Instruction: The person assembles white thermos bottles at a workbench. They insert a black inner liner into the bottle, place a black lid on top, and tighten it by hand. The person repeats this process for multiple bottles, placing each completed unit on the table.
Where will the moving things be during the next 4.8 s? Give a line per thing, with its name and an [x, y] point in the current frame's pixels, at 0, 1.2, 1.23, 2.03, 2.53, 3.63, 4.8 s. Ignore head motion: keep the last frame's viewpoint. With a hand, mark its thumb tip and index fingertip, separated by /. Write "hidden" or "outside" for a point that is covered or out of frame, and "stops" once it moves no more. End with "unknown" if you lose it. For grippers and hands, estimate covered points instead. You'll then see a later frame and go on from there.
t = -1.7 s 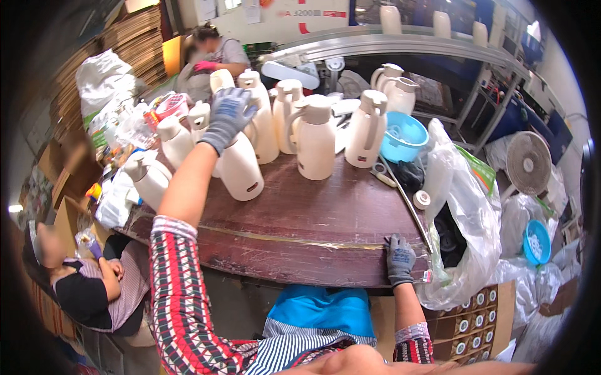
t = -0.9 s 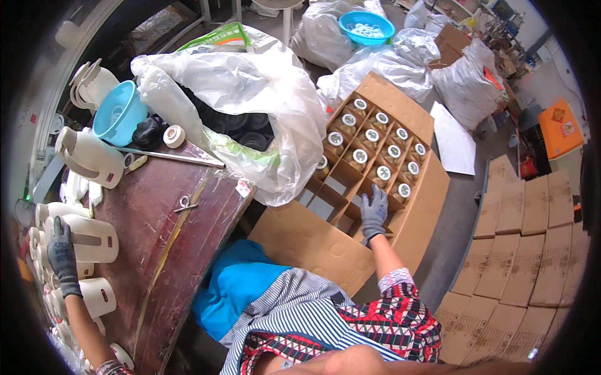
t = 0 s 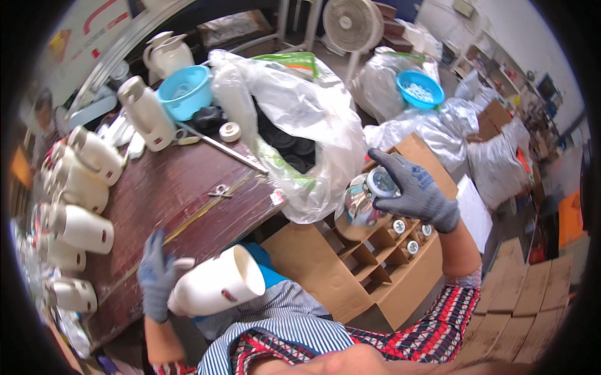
white thermos jug: [216, 283] [179, 308] [179, 308] [229, 299] [235, 292] [240, 294] [126, 301]
silver glass liner: [364, 199] [268, 254] [278, 241] [295, 259] hidden hidden [103, 312]
left hand: [180, 264]/[165, 235] [230, 286]/[212, 228] [222, 286]/[204, 226] [179, 307]/[174, 296] [198, 280]/[191, 262] [198, 281]/[190, 264] [97, 268]/[90, 250]
right hand: [377, 204]/[372, 156] [296, 265]/[290, 252] [301, 262]/[295, 246] [315, 258]/[310, 237] [282, 278]/[278, 262] [287, 293]/[277, 272] [289, 153]/[291, 146]

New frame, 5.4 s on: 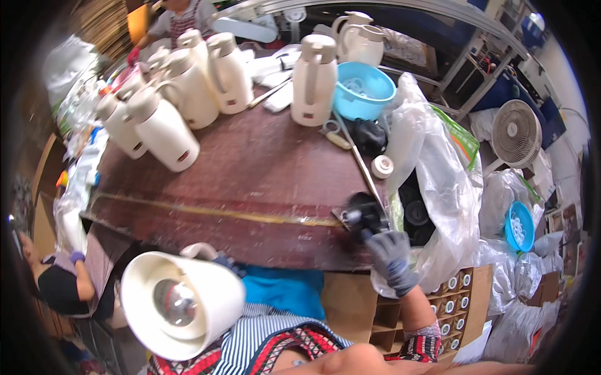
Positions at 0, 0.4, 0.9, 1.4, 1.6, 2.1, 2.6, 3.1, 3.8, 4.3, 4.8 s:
white thermos jug: [183, 302] [233, 322] [275, 323] [283, 323] [281, 325] [280, 324] [280, 322] [274, 319] [253, 292] [245, 298] [240, 308]
silver glass liner: [175, 302] [233, 330] [280, 338] [289, 337] [291, 340] [295, 339] [291, 336] [291, 330] [285, 294] hidden hidden
black round base cap: [364, 216] [272, 254] [278, 253] [273, 256] [280, 258] [276, 256] [274, 258] [309, 234] [231, 310] [234, 328] [228, 338]
left hand: [173, 280]/[169, 260] [254, 256]/[270, 250] [264, 271]/[275, 266] [270, 275]/[276, 268] [267, 275]/[275, 270] [263, 275]/[269, 271] [263, 273]/[270, 267] [230, 273]/[249, 271] [204, 262]/[214, 262] [204, 258]/[225, 254] [211, 268]/[229, 261]
right hand: [375, 246]/[366, 229] [293, 284]/[279, 273] [285, 272]/[278, 246] [273, 271]/[281, 244] [276, 275]/[279, 246] [282, 273]/[275, 249] [265, 268]/[287, 250] [312, 256]/[307, 237] [232, 338]/[232, 277] [244, 372]/[218, 332] outside/[212, 345]

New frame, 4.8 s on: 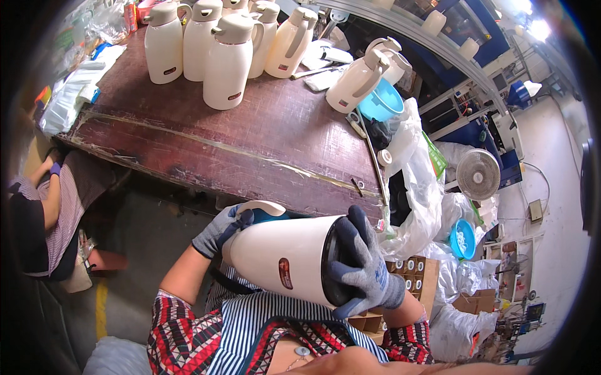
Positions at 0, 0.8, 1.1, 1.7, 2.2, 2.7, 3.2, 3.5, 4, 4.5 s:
white thermos jug: [282, 255] [293, 250] [297, 250] [297, 245] [317, 229] [308, 238] [314, 244] [309, 254] [309, 246] [307, 247]
black round base cap: [336, 261] [352, 252] [357, 254] [358, 253] [379, 238] [366, 249] [361, 259] [358, 264] [360, 252] [356, 248]
left hand: [259, 212]/[268, 209] [265, 211]/[275, 207] [267, 215]/[271, 207] [244, 195]/[240, 200] [263, 214]/[254, 207] [263, 227]/[252, 212] [272, 243]/[272, 230] [261, 224]/[258, 216] stops
right hand: [334, 323]/[321, 273] [358, 310]/[334, 236] [389, 271]/[360, 208] [400, 258]/[384, 197] [374, 235]/[363, 210] [361, 234]/[350, 217] [365, 237]/[351, 224] [365, 273]/[362, 232] [364, 255]/[366, 221] [356, 228]/[354, 214]

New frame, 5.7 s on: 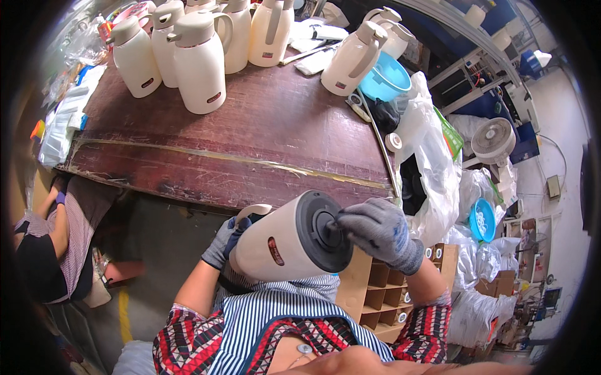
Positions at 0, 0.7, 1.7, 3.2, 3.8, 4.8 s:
white thermos jug: [277, 244] [301, 271] [299, 278] [297, 266] [300, 276] [233, 234]
black round base cap: [324, 232] [342, 269] [337, 271] [339, 268] [341, 282] hidden
left hand: [247, 219]/[253, 219] [287, 247]/[289, 222] [308, 291]/[325, 260] [356, 252]/[372, 254] [324, 254]/[334, 251] [190, 231]/[201, 197]
right hand: [351, 230]/[342, 216] [360, 272]/[346, 263] [353, 269]/[354, 259] [330, 329]/[315, 317] [362, 295]/[354, 287] [356, 249]/[356, 242]

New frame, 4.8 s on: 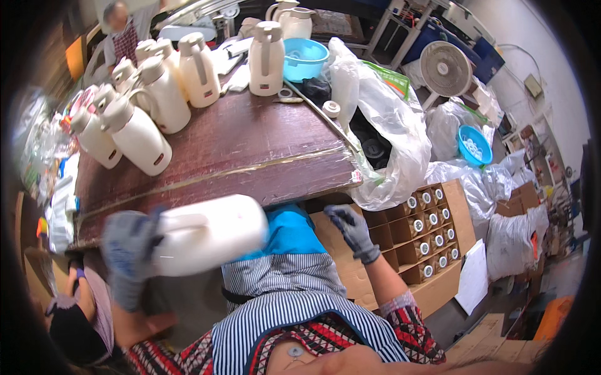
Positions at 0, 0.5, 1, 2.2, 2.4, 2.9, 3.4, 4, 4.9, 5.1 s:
white thermos jug: [202, 236] [96, 186] [85, 192] hidden hidden hidden hidden hidden hidden hidden
white thermos jug: [137, 139] [137, 139] [137, 139] [137, 139] [137, 139] [137, 139] [137, 139] [117, 157] [240, 252] [265, 236]
silver glass liner: [410, 203] [410, 203] [410, 203] [410, 203] [410, 203] [410, 203] [410, 203] [410, 203] [416, 198] [451, 186]
black round base cap: hidden hidden hidden [305, 189] [305, 185] [307, 219] [299, 232] [330, 165] stops
left hand: [161, 239]/[157, 208] [84, 161]/[87, 157] [72, 217]/[68, 206] [278, 168]/[315, 161] [290, 195]/[304, 168] [304, 259]/[314, 211] [304, 270]/[304, 221] [109, 107]/[98, 92] [190, 245]/[188, 238] [215, 217]/[201, 199]
right hand: [332, 217]/[329, 211] [319, 157]/[320, 150] [367, 150]/[374, 147] [329, 197]/[311, 178] [311, 211]/[310, 178] [314, 216]/[296, 202] [302, 238]/[286, 213] [357, 183]/[365, 168] [420, 197]/[430, 187] [456, 190]/[467, 170]

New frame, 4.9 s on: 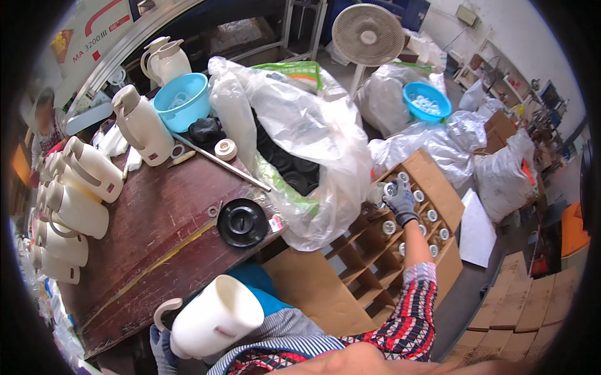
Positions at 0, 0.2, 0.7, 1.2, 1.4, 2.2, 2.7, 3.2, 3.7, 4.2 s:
white thermos jug: [214, 319] [221, 305] [194, 331] [217, 308] [226, 315] [236, 331] [235, 328] [240, 328] [244, 332] [214, 323]
silver glass liner: [381, 195] [416, 189] [252, 275] [309, 256] [304, 272] hidden hidden hidden hidden [199, 336]
left hand: [164, 331]/[162, 323] [166, 307]/[147, 296] [261, 311]/[201, 240] [180, 295]/[161, 281] [183, 309]/[174, 296] [184, 325]/[183, 316] [184, 320]/[182, 312] [186, 317]/[184, 308] [192, 322]/[188, 313] [179, 314]/[187, 307]
right hand: [384, 195]/[393, 178] [418, 193]/[427, 160] [327, 304]/[321, 205] [320, 281]/[323, 255] [340, 274]/[334, 251] [277, 325]/[266, 284] [278, 328]/[267, 288] [282, 326]/[272, 297] [287, 327]/[277, 308] [207, 356]/[181, 327]

